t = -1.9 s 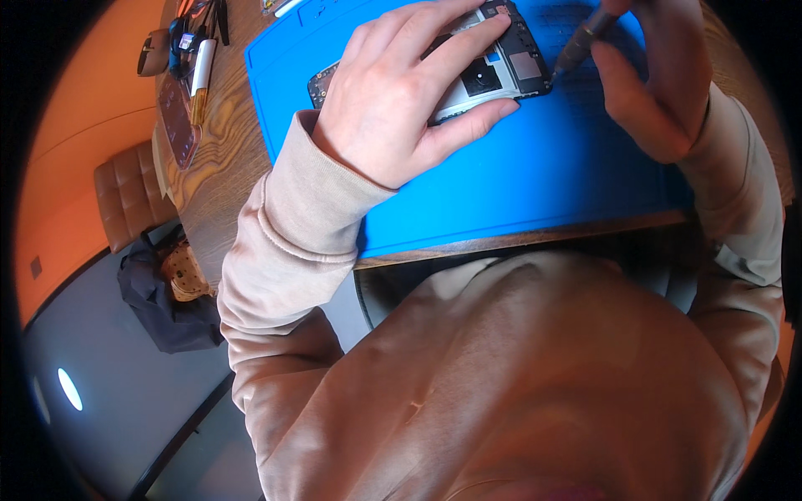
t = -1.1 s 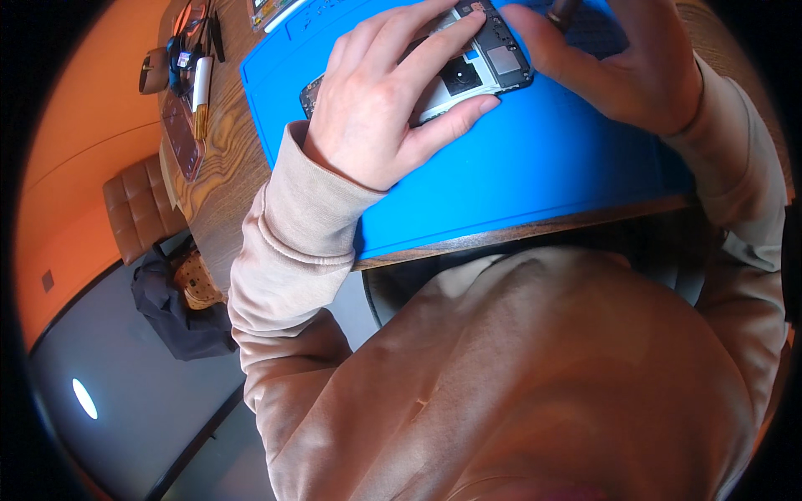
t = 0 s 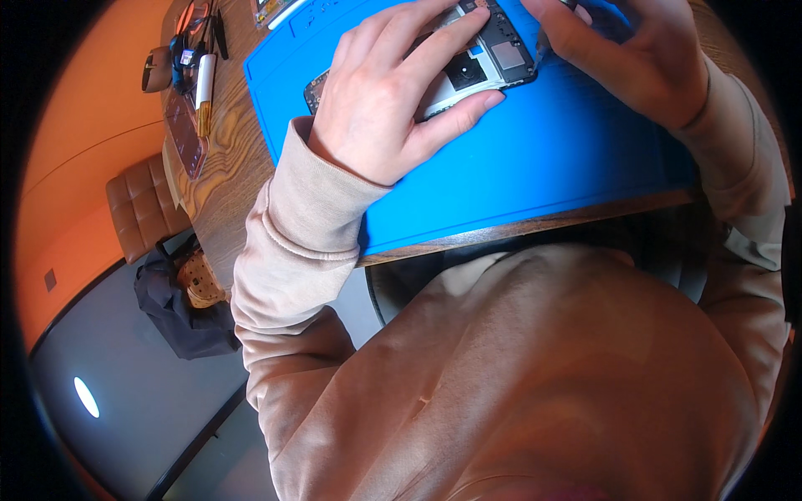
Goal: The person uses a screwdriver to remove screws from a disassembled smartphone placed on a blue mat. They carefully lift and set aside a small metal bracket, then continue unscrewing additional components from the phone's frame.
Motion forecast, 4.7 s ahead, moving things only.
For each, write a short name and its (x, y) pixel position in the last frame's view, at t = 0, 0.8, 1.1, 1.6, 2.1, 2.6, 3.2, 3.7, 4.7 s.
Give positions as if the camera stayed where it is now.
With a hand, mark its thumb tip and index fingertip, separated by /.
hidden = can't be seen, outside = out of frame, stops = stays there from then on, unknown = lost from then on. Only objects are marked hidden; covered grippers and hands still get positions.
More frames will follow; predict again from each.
gray precision screwdriver: (554, 23) (524, 16) (523, 43) (521, 48) (528, 45) (525, 41) (547, 24) (520, 70) (528, 28)
left hand: (477, 104)/(479, 13) (462, 89)/(463, 69) (471, 92)/(479, 72) stops
right hand: (537, 11)/outside outside (517, 15)/outside (515, 31)/outside (525, 35)/outside (526, 35)/outside (534, 40)/outside (460, 21)/outside (494, 17)/outside

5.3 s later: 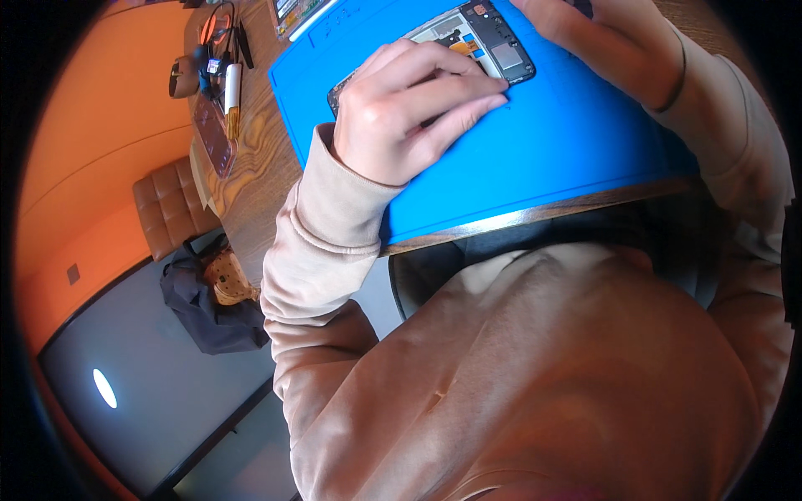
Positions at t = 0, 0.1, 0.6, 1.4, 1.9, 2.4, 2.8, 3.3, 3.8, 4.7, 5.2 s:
gray precision screwdriver: (581, 6) outside outside outside outside outside outside outside outside outside outside
black phone frame with orange flex cable: (435, 69) (436, 68) (427, 72) (427, 72) (427, 72) (423, 63) outside outside stops
opened phone with black labeled battery: (296, 13) (296, 13) (296, 13) (296, 13) (296, 13) (296, 13) (296, 13) (296, 13) (296, 13) (307, 13) (480, 75)
left hand: (488, 104)/(498, 91) (483, 116)/(496, 103) (439, 64)/(442, 38) outside (370, 95)/(330, 37) (401, 125)/(340, 64) outside outside outside outside/(308, 15) (384, 3)/(367, 32)
right hand: (511, 14)/outside (519, 1)/outside outside outside outside outside outside outside outside outside outside

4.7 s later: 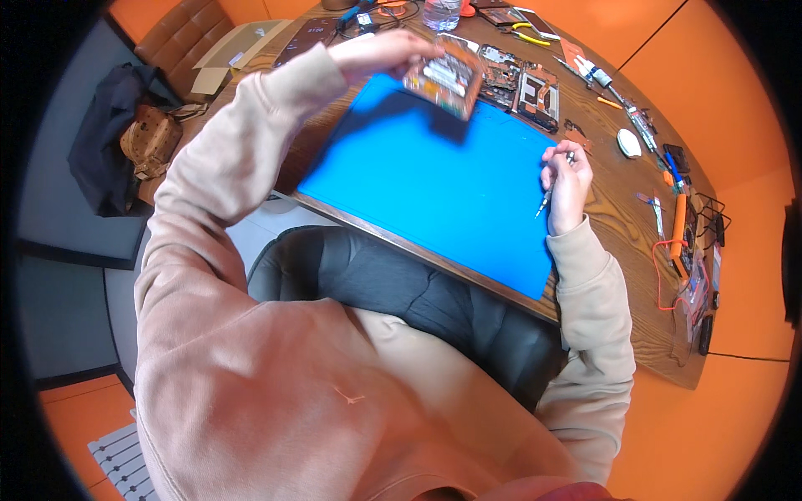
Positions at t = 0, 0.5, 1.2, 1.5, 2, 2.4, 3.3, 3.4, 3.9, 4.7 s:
gray precision screwdriver: (554, 185) (555, 186) (553, 184) (554, 185) (561, 181) (547, 170) (537, 165) (533, 167) (514, 242) (522, 202)
opened phone with black labeled battery: (445, 78) (460, 186) (460, 186) (460, 186) (462, 195) (462, 190) (462, 194) (463, 195) (463, 196) (469, 193)
blue phone circuit board: hidden (449, 44) (450, 43) (498, 96) (478, 150) (469, 142) (469, 147) stops
left hand: (443, 55)/(433, 74) (466, 114)/(437, 113) (461, 22)/(463, 23) (486, 104)/(489, 82) (472, 173)/(479, 137) (469, 170)/(470, 133) (472, 164)/(494, 148) (472, 164)/(494, 148) (473, 165)/(492, 148) (483, 149)/(508, 142)
right hand: (552, 150)/(555, 145) (553, 153)/(556, 148) (551, 150)/(553, 146) (551, 155)/(554, 145) (571, 159)/(576, 145) (545, 161)/(567, 139) (533, 161)/(564, 142) (526, 167)/(559, 143) (502, 236)/(495, 225) (530, 180)/(556, 150)

